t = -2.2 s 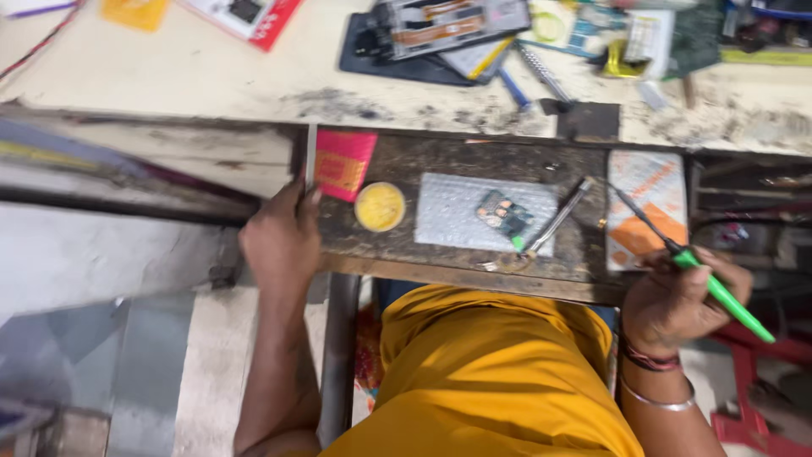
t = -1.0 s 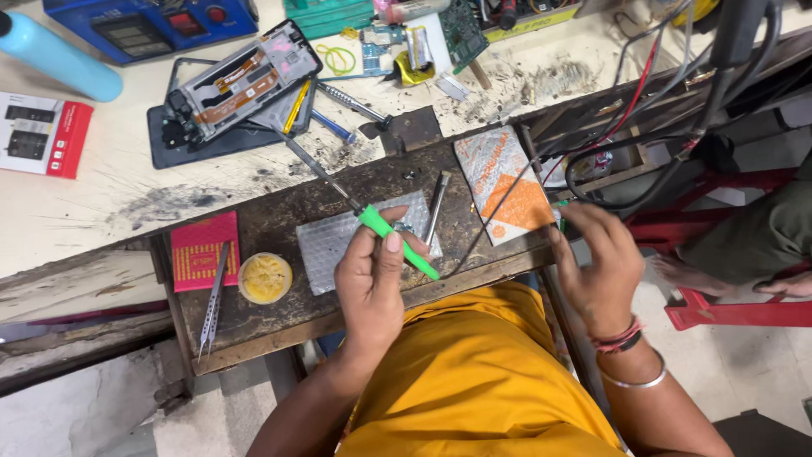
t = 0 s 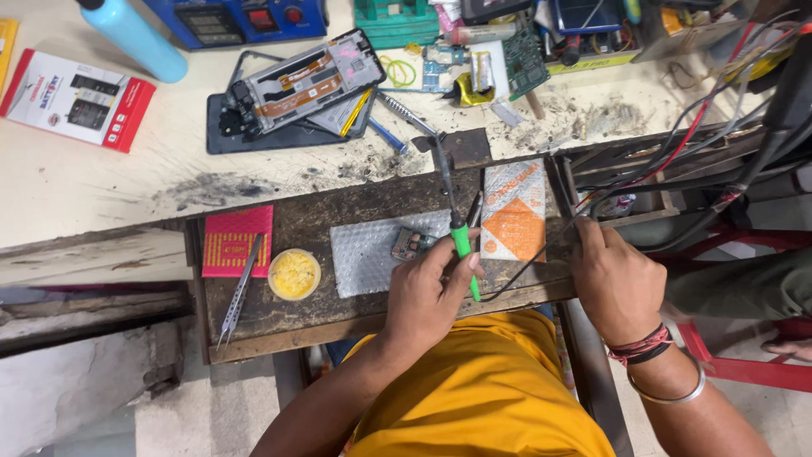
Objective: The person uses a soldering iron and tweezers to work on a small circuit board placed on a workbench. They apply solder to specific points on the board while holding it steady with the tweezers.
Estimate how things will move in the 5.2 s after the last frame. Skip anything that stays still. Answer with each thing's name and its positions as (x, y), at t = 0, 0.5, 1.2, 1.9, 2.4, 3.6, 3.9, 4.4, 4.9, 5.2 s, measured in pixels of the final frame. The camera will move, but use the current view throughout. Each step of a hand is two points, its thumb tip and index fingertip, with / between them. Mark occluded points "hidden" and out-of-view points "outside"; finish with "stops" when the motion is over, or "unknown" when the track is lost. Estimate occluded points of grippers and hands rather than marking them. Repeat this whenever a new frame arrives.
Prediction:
green-handled soldering iron: (461, 237) (422, 234) (468, 257) (426, 246) (408, 223) (430, 229) (426, 221) (418, 223) (413, 221) (409, 222)
flat metal file: (567, 197) (683, 243) outside hidden hidden (499, 233) (462, 167) (438, 159) (424, 144) (433, 164)
silver precision screwdriver: (409, 117) (409, 117) (409, 117) (409, 117) (392, 65) stops
left hand: (476, 257)/(478, 234) (454, 257)/(463, 226) (496, 299)/(512, 257) (435, 271)/(441, 239) (420, 250)/(418, 223) (441, 260)/(415, 221) (430, 252)/(412, 212) (421, 250)/(404, 215) (414, 251)/(398, 214) (409, 252)/(394, 216)
right hand: (580, 242)/(583, 230) (771, 245)/(797, 241) outside (573, 160)/(573, 147) (387, 109)/(418, 89) (517, 279)/(509, 239) (487, 206)/(458, 167) (473, 195)/(437, 159) (463, 184)/(426, 147) (463, 198)/(429, 161)

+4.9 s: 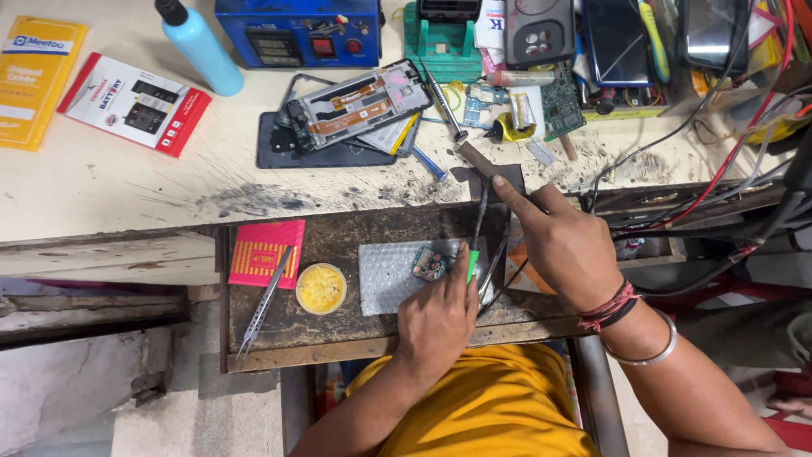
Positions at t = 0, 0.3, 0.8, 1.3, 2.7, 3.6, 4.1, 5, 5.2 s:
flat metal file: (497, 179) (508, 199) (504, 192) (509, 190) (514, 206) (523, 212) (539, 211) (515, 208) (505, 199)
right hand: (533, 221)/(501, 182) (535, 235)/(506, 196) (540, 231)/(507, 190) (545, 230)/(513, 187) (554, 249)/(514, 204) (555, 250)/(521, 209) (556, 246)/(539, 207) (543, 244)/(513, 206) (535, 236)/(505, 200)

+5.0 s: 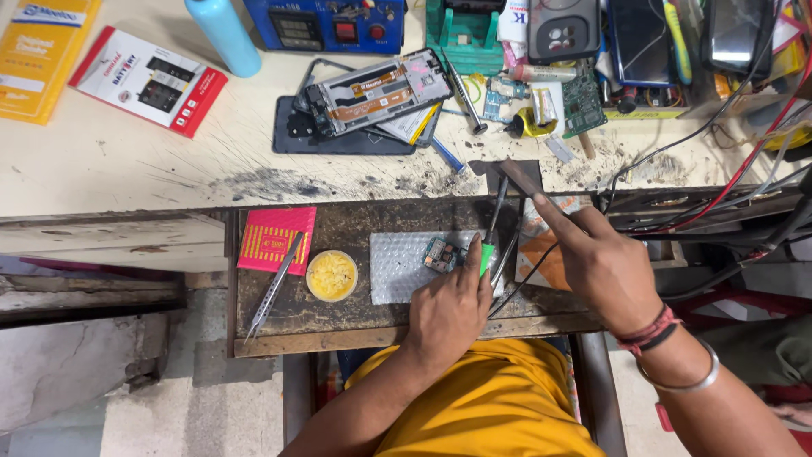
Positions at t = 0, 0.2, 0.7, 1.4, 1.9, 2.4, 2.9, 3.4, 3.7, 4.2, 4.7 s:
flat metal file: (539, 198) (530, 188) (522, 183) (545, 201) (546, 205) (544, 209) (549, 212) (543, 199) (541, 201) (544, 209) (544, 207)
right hand: (565, 235)/(538, 196) (557, 227)/(530, 189) (557, 223)/(525, 185) (579, 242)/(543, 198) (577, 246)/(544, 201) (571, 250)/(540, 206) (570, 251)/(548, 210) (570, 238)/(544, 196) (564, 240)/(542, 201) (564, 247)/(543, 207) (566, 248)/(542, 205)

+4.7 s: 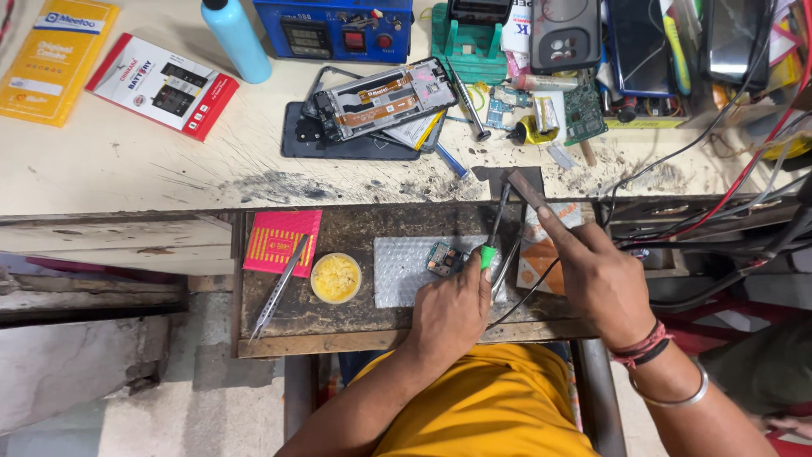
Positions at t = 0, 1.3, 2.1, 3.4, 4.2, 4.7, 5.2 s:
flat metal file: (544, 209) (552, 213) (548, 216) (533, 204) (526, 196) (573, 223) (595, 249)
left hand: (485, 276)/(476, 251) (493, 278)/(476, 244) (492, 277)/(479, 284) (489, 281)/(479, 287) stops
right hand: (567, 250)/(542, 207) (570, 253)/(551, 210) (578, 259)/(549, 213) (558, 244)/(534, 202) (552, 240)/(528, 194) (591, 269)/(576, 225) (605, 295)/(603, 253)

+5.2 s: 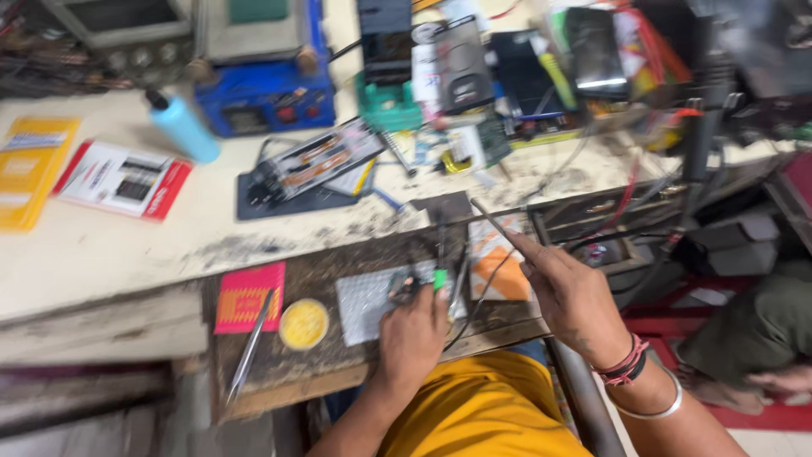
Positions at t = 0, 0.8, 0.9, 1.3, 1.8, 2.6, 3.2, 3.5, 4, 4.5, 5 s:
green-handled soldering iron: (440, 274) (429, 292) (428, 296) (426, 294) (425, 290) (506, 348) (560, 300) (549, 304) (517, 285) stops
flat metal file: (510, 236) (629, 355) (630, 364) (570, 312) (537, 243) hidden hidden hidden hidden hidden hidden
round tub of yellow flux: (303, 324) (303, 324) (303, 324) (303, 324) (303, 324) (303, 324) (303, 324) (331, 314) (370, 265) stops
left hand: (442, 295)/(436, 299) (436, 309)/(434, 304) (437, 311)/(434, 306) (435, 310)/(434, 305) (433, 303)/(432, 299) (549, 381)/(544, 371) (402, 334)/(366, 299) (356, 323)/(314, 288) (391, 286)/(356, 243) (316, 303)/(283, 278) (235, 344)/(223, 349)
right hand: (530, 274)/(515, 237) (659, 362)/(624, 345) (679, 377)/(629, 355) (565, 290)/(573, 303) (539, 274)/(538, 262) (541, 413)/(557, 370) (586, 316)/(603, 313) (580, 314)/(586, 307) (542, 307)/(535, 293) (544, 285)/(544, 278) (545, 287)/(538, 283)

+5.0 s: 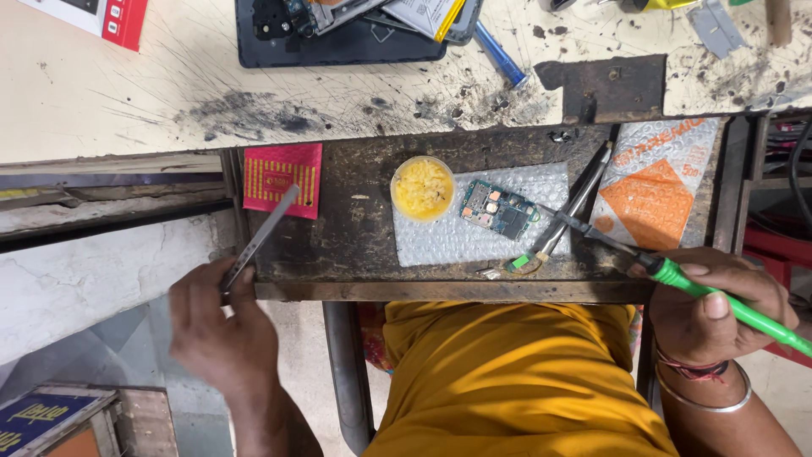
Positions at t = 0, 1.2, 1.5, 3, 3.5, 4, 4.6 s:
green-handled soldering iron: (667, 272) (652, 279) (646, 275) (635, 271) (638, 272) (640, 273) (615, 288)
metal tweezers: (258, 241) (288, 267) (339, 215) (356, 184) (352, 188) (362, 236) (432, 272)
left hand: (242, 263)/(227, 269) (360, 261)/(359, 258) (395, 211)/(385, 199) (408, 182)/(399, 175) (405, 183)/(394, 176) (431, 220)/(428, 220) (459, 256)/(478, 250)
right hand: (717, 296)/(699, 271) (699, 302)/(675, 280) (690, 295)/(668, 276) (676, 289)/(659, 268) (681, 289)/(660, 269) (685, 290)/(663, 268) (640, 307)/(633, 276)

